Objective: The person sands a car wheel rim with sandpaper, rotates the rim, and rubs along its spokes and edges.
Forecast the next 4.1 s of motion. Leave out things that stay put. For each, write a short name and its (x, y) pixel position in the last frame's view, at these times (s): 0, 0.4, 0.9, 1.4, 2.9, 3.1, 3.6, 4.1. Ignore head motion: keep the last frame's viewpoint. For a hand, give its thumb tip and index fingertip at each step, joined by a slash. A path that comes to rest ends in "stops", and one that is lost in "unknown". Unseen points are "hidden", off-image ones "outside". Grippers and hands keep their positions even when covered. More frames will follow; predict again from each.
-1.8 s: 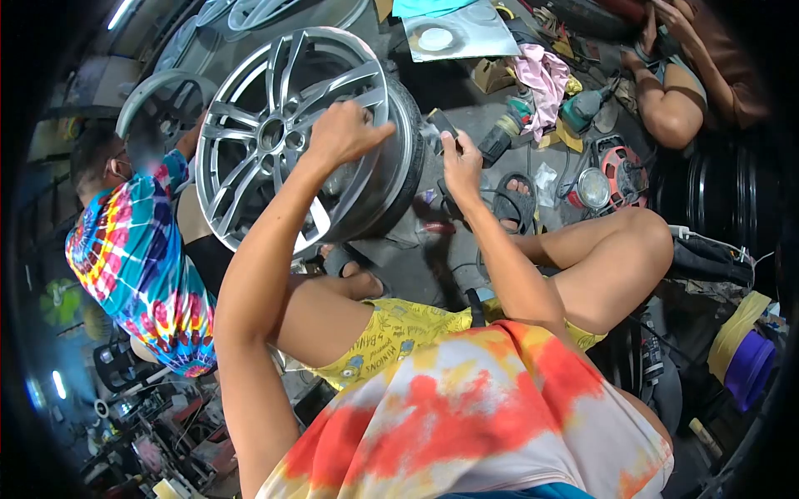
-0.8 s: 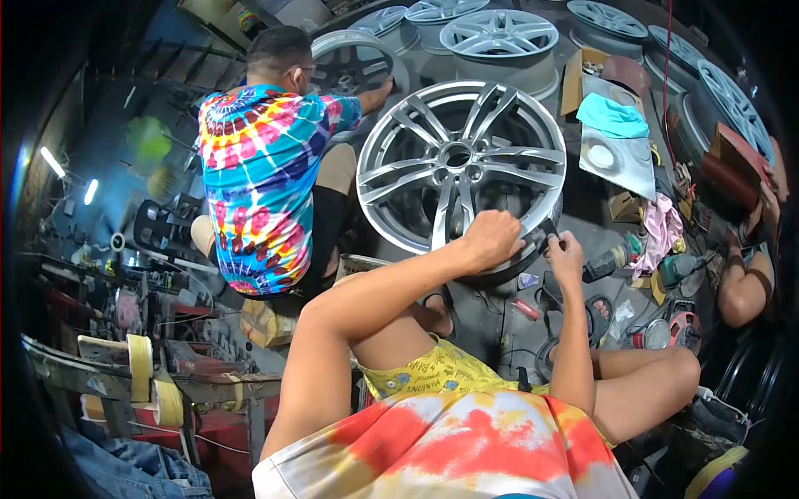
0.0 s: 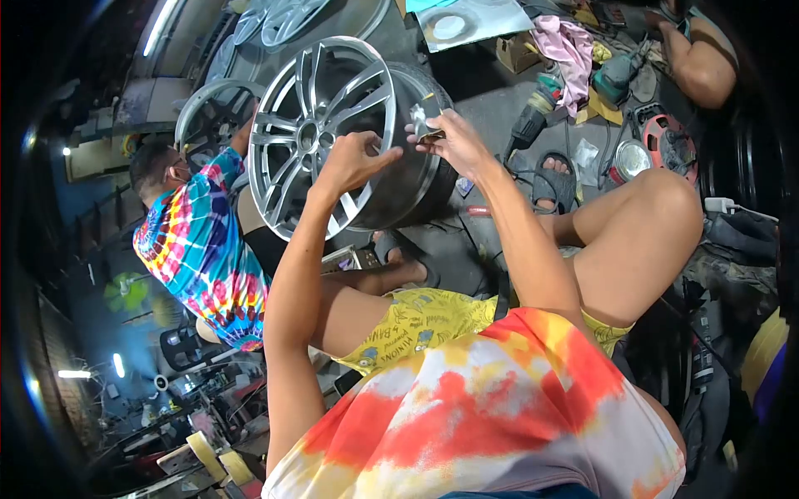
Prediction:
silver twin-spoke alloy wheel rim: (327, 140) (327, 140) (327, 140) (327, 140) (308, 154) stops
small dark sanding pad with sandpaper: (426, 120) (443, 121) (422, 113) (391, 107) (351, 136) (362, 138) (362, 121) (362, 121)
left hand: (397, 143)/(373, 155) (402, 126)/(374, 140) (390, 118)/(372, 138) (370, 139)/(375, 138) (318, 166)/(319, 163) stops
right hand: (429, 117)/(425, 119) (426, 121)/(431, 124) (416, 124)/(421, 108) (387, 119)/(387, 96) (359, 144)/(353, 135) (372, 153)/(357, 140) (370, 130)/(353, 121) (372, 132)/(360, 120)

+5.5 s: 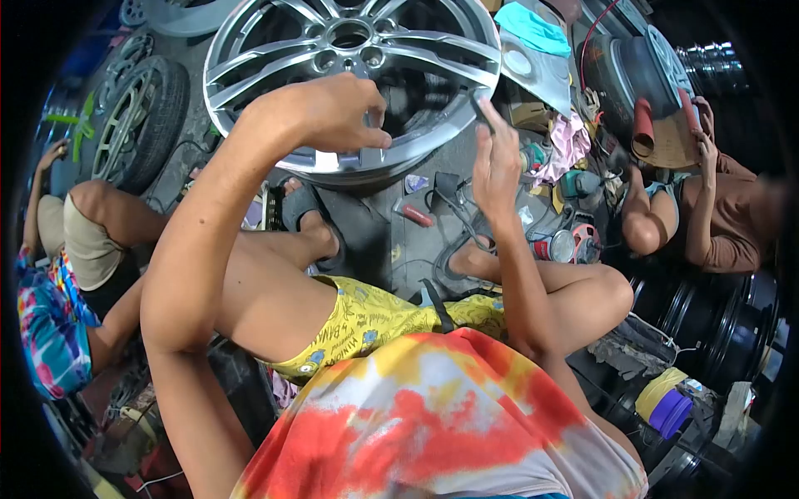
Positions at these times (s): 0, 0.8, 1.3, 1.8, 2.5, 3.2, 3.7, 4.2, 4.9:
silver twin-spoke alloy wheel rim: (351, 60) (354, 56) (355, 58) (357, 59) (345, 56) (345, 56) (345, 56) (356, 53) (368, 50)
small dark sanding pad with sandpaper: (482, 110) (447, 137) (459, 137) (405, 195) (447, 176) (463, 162) (544, 84) (500, 27) (442, 19)
left hand: (379, 139)/(365, 126) (384, 143)/(370, 129) (373, 142)/(362, 128) (385, 129)/(372, 114) (249, 114)/(242, 113) (275, 206)/(253, 155) (296, 192)/(277, 168) (343, 117)/(324, 116) (349, 116)/(347, 121)
right hand: (483, 126)/(483, 101) (454, 159)/(453, 133) (447, 150)/(461, 122) (400, 203)/(400, 181) (452, 173)/(460, 179) (468, 165)/(482, 162) (551, 83)/(562, 74) (501, 34)/(515, 27) (447, 26)/(463, 18)

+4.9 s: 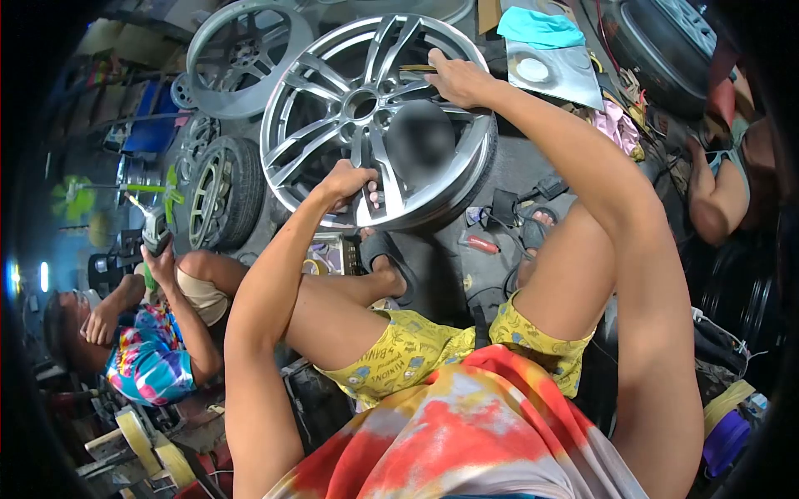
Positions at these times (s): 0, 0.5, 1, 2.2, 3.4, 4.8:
small dark sanding pad with sandpaper: (419, 69) (426, 94) (420, 117) (468, 137) (478, 132) (466, 135)
left hand: (376, 174)/(375, 178) (344, 168)/(333, 158) (330, 162)/(323, 143) (393, 255)/(369, 222) (381, 224)/(363, 221) (373, 224)/(351, 220)
right hand: (426, 73)/(437, 59) (431, 103)/(443, 88) (426, 127)/(434, 110) (475, 144)/(487, 129) (471, 142)/(487, 130) (463, 143)/(485, 132)

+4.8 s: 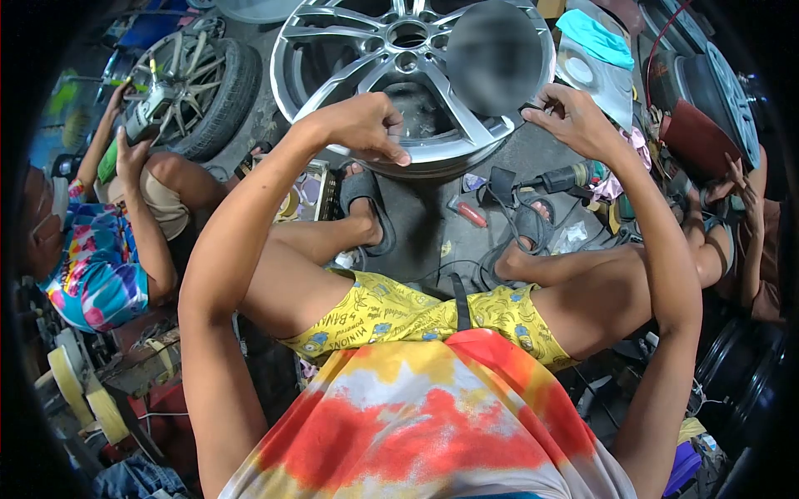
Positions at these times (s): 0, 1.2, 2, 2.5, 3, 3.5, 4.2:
left hand: (404, 160)/(380, 148) (411, 163)/(386, 150) (442, 164)/(423, 150) (377, 166)/(357, 157) (415, 167)/(389, 153) (458, 160)/(429, 145) (368, 79)/(339, 69)

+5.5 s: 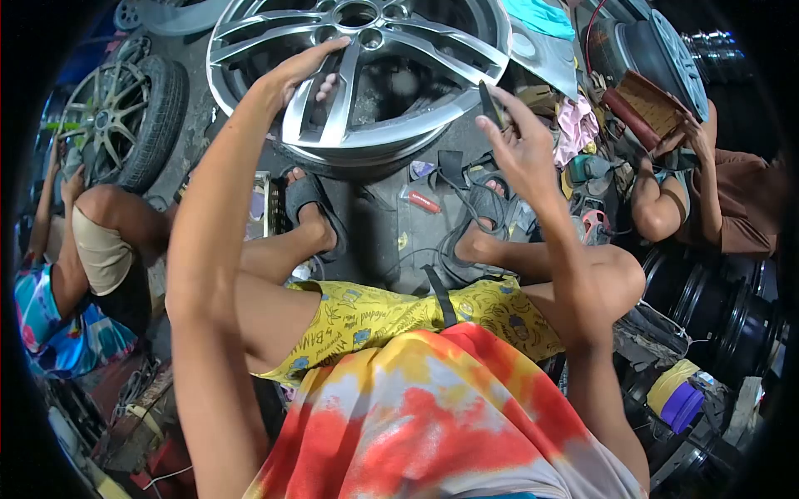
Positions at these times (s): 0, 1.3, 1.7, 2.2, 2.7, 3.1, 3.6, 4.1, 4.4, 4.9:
small dark sanding pad with sandpaper: (491, 106) (475, 101) (450, 130) (452, 129) (459, 116) (456, 123) (456, 129) (478, 104) (483, 107) (439, 176)
right hand: (484, 119)/(492, 89) (465, 121)/(468, 94) (440, 145)/(444, 122) (442, 145)/(446, 118) (446, 138)/(456, 106) (451, 144)/(457, 114) (452, 141)/(457, 114) (460, 127)/(476, 96) (456, 134)/(473, 103) (443, 186)/(441, 165)

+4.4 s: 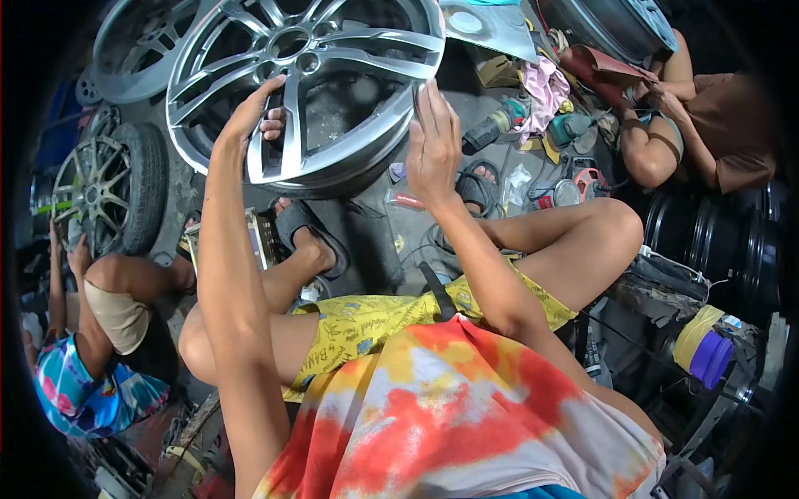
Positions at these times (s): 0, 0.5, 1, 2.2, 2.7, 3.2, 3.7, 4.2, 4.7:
small dark sanding pad with sandpaper: (421, 97) (396, 177) (372, 179) (457, 139) (444, 102) (449, 100) (414, 100) (400, 123) (403, 112)
right hand: (403, 131)/(409, 97) (403, 185)/(395, 166) (381, 189)/(376, 175) (452, 140)/(459, 136) (442, 95)/(455, 73) (437, 106)/(445, 89) (419, 116)/(418, 92) (395, 142)/(394, 117) (393, 129)/(396, 102)

